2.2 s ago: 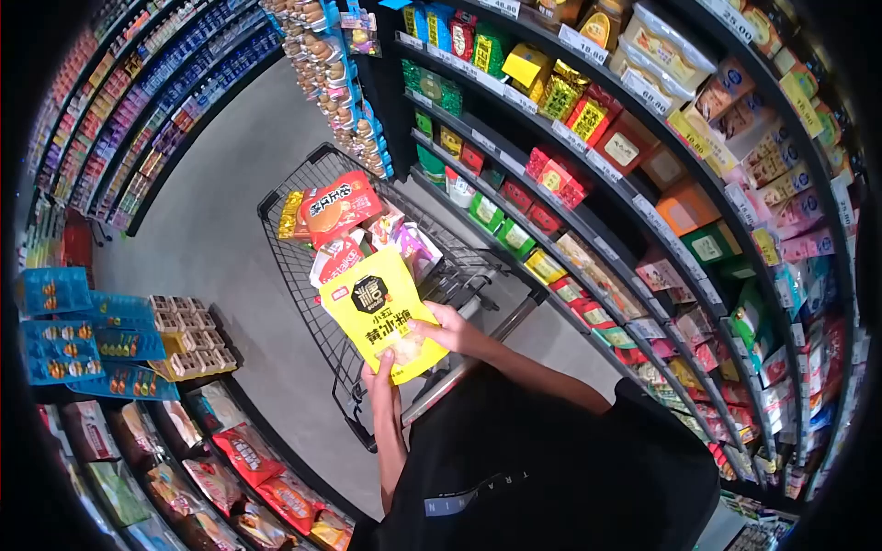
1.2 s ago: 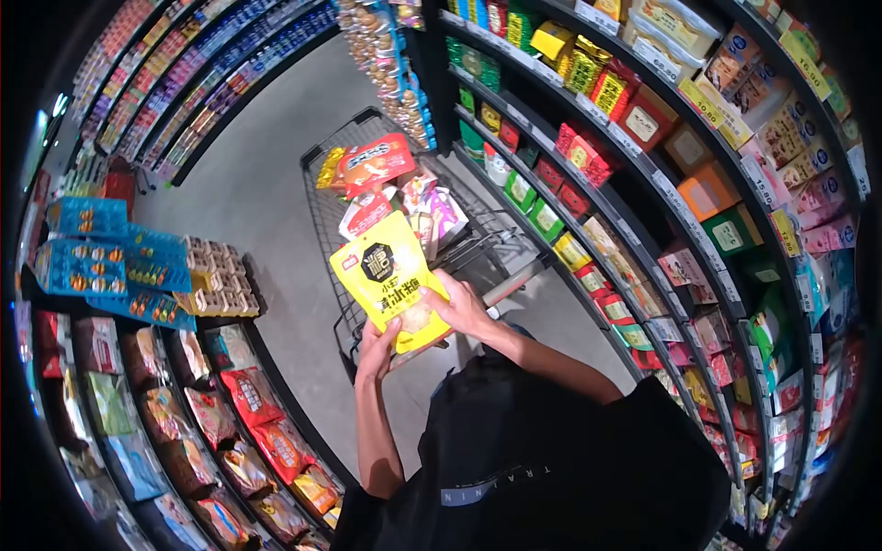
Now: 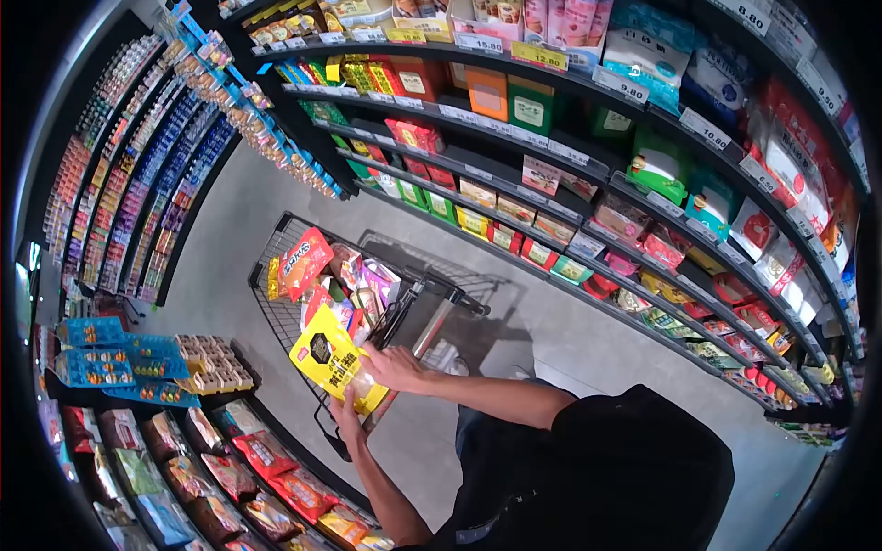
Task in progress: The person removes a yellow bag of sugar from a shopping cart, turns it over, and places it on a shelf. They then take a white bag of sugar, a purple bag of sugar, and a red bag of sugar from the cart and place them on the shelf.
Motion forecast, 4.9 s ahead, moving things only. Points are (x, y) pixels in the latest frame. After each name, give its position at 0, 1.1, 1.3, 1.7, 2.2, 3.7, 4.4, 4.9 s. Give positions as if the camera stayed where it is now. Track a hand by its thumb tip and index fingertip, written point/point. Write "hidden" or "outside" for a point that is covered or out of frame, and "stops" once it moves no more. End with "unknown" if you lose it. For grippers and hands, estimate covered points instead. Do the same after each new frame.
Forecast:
yellow bag of rock sugar: (338, 361) (503, 457) (520, 463) (547, 476) (568, 482) (606, 491) (657, 500) (675, 501)
black wire shopping cart with groceries: (351, 310) (476, 401) (492, 408) (519, 415) (536, 423) (568, 433) (619, 442) (638, 453)
left hand: (349, 387)/(345, 379) (518, 476)/(507, 468) (532, 485)/(523, 477) (559, 496)/(549, 486) (583, 494)/(560, 488) (619, 505)/(598, 501) (666, 511)/(642, 508) (673, 512)/(655, 509)
right hand: (363, 358)/(369, 348) (543, 445)/(544, 433) (557, 455)/(558, 442) (583, 463)/(584, 451) (603, 471)/(604, 462) (634, 477)/(633, 467) (675, 485)/(673, 474) (698, 488)/(697, 479)

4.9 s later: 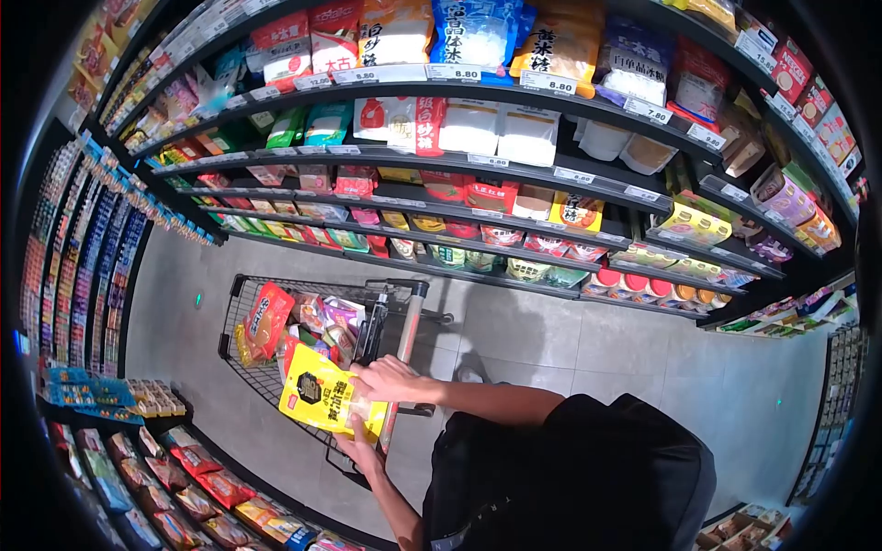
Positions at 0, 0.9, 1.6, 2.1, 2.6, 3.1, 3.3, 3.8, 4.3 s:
yellow bag of rock sugar: (331, 395) (366, 420) (370, 422) (367, 423) (365, 417) (374, 409) (377, 402) (410, 382) (570, 339)
black wire shopping cart with groceries: (317, 351) (338, 364) (341, 364) (343, 363) (339, 359) (334, 365) stops
left hand: (352, 419)/(338, 414) (392, 441)/(372, 431) (398, 443)/(376, 433) (398, 442)/(374, 433) (393, 444)/(379, 436) (401, 444)/(384, 431) (407, 439)/(386, 424) (438, 426)/(414, 405) (558, 390)/(548, 358)
right hand: (356, 381)/(362, 374) (393, 406)/(399, 398) (398, 410)/(406, 403) (397, 412)/(404, 404) (396, 403)/(401, 396) (414, 401)/(418, 397) (422, 396)/(423, 390) (464, 385)/(464, 378) (599, 365)/(594, 363)

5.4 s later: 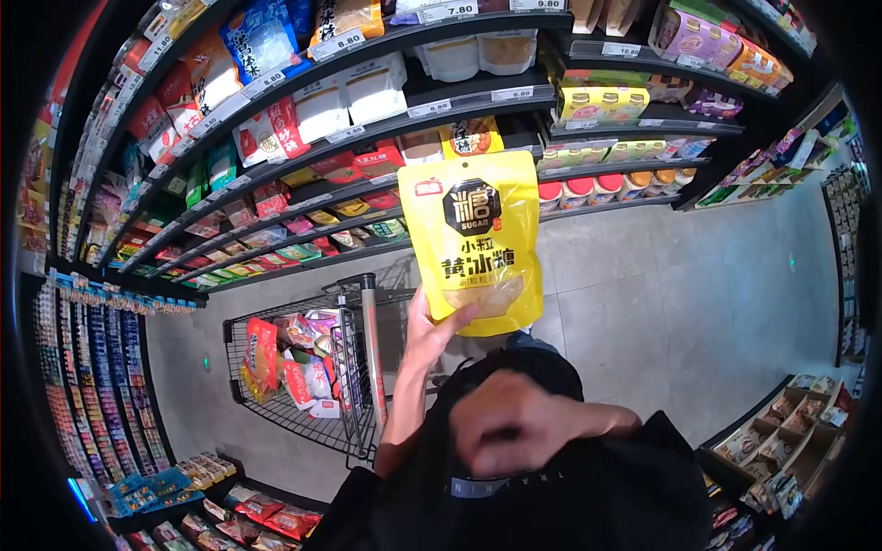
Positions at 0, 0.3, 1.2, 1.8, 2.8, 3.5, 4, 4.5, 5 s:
yellow bag of rock sugar: (474, 242) (463, 222) (439, 194) (417, 211) (442, 215) (519, 223) (501, 262) (471, 294) (407, 350)
left hand: (475, 309)/(455, 271) (471, 291)/(449, 256) (460, 254)/(433, 227) (416, 265)/(409, 241) (437, 276)/(429, 246) (519, 283)/(508, 246) (508, 310)/(492, 284) (463, 337)/(459, 314) (407, 396)/(392, 368)
right hand: (470, 471)/(478, 459) outside (644, 540)/(647, 515) (439, 238)/(447, 209) (458, 244)/(467, 223) (539, 247)/(539, 234) (527, 270)/(523, 259) (495, 302)/(493, 294) (429, 359)/(431, 348)

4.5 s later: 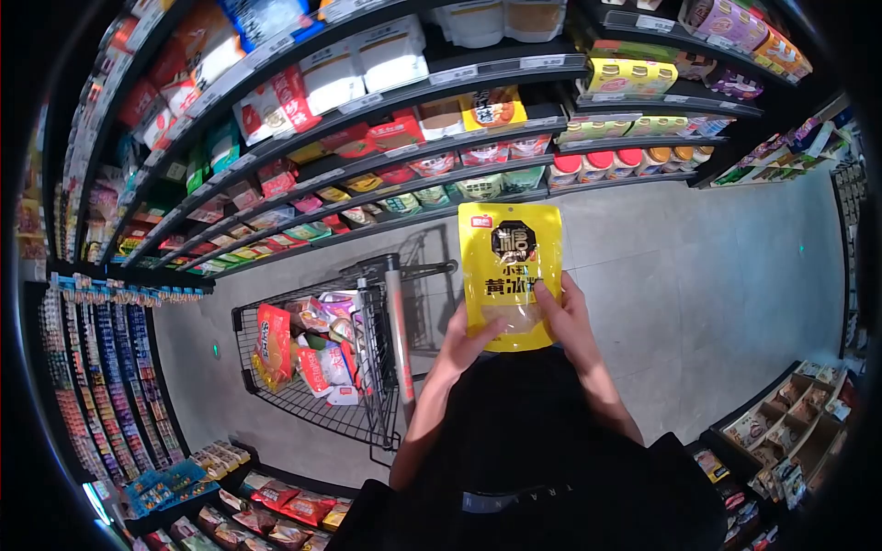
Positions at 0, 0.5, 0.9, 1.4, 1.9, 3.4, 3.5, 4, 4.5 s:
yellow bag of rock sugar: (511, 275) (442, 339) (409, 346) (398, 339) (385, 343) (299, 318) (289, 318) (270, 312) (294, 228)
black wire shopping cart with groceries: (325, 351) (314, 367) (308, 370) (306, 367) (306, 373) (241, 351) stops
left hand: (504, 322)/(497, 297) (443, 387)/(425, 358) (418, 390)/(398, 368) (417, 381)/(393, 362) (409, 381)/(385, 367) (319, 347)/(307, 334) (309, 346)/(298, 335) (287, 341)/(271, 331) (288, 264)/(291, 243)
right hand: (538, 284)/(534, 275) (468, 348)/(468, 335) (437, 353)/(436, 340) (419, 342)/(419, 330) (404, 343)/(403, 333) (309, 309)/(315, 310) (298, 309)/(305, 311) (280, 307)/(287, 307) (304, 238)/(308, 232)

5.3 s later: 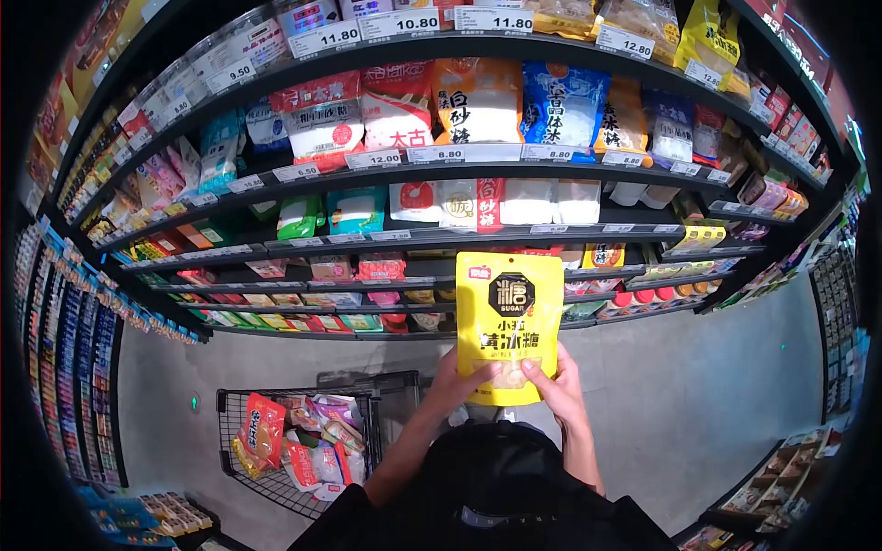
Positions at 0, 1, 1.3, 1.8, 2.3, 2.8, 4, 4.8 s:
yellow bag of rock sugar: (509, 325) (516, 326) (512, 321) (534, 309) (561, 311) (569, 329) (569, 352) (568, 361)
left hand: (497, 367)/(493, 346) (507, 372)/(500, 346) (506, 366)/(496, 344) (521, 355)/(515, 334) (550, 350)/(540, 328) (561, 368)/(555, 349) (562, 391)/(556, 371) (568, 397)/(560, 377)
right hand: (524, 364)/(528, 339) (537, 364)/(539, 339) (537, 360)/(538, 333) (559, 350)/(558, 326) (583, 345)/(582, 322) (591, 359)/(588, 340) (583, 380)/(587, 351) (575, 387)/(579, 361)

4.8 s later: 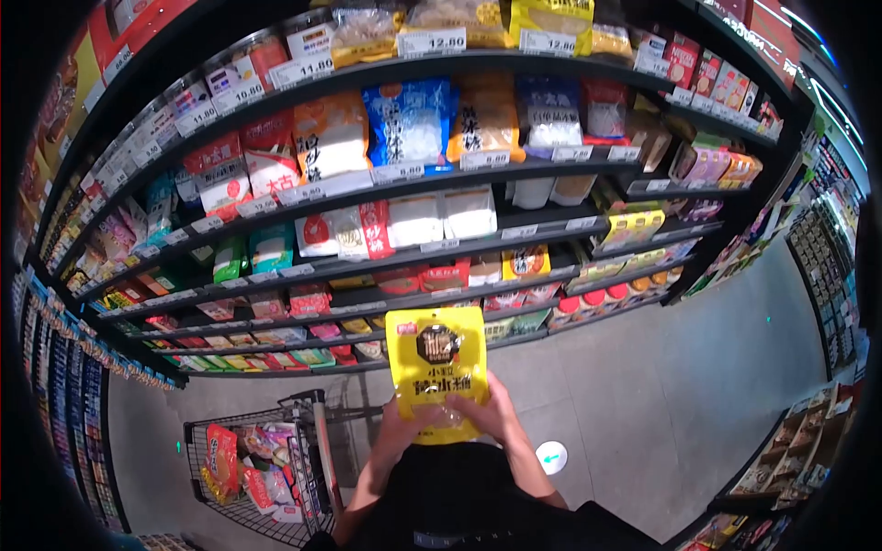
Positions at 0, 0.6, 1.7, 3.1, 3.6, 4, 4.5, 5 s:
yellow bag of rock sugar: (438, 373) (430, 380) (307, 422) (225, 427) (214, 424) (209, 433) (240, 465) (274, 473)
left hand: (439, 409)/(433, 390) (432, 418)/(426, 398) (317, 469)/(302, 454) (240, 458)/(227, 445) (231, 459)/(223, 447) (221, 466)/(215, 454) (251, 501)/(249, 481) (276, 506)/(278, 489)
right hand: (449, 400)/(456, 373) (441, 405)/(447, 381) (328, 436)/(326, 412) (232, 433)/(231, 414) (215, 432)/(217, 414) (216, 447)/(218, 427) (244, 485)/(250, 464) (275, 498)/(290, 478)

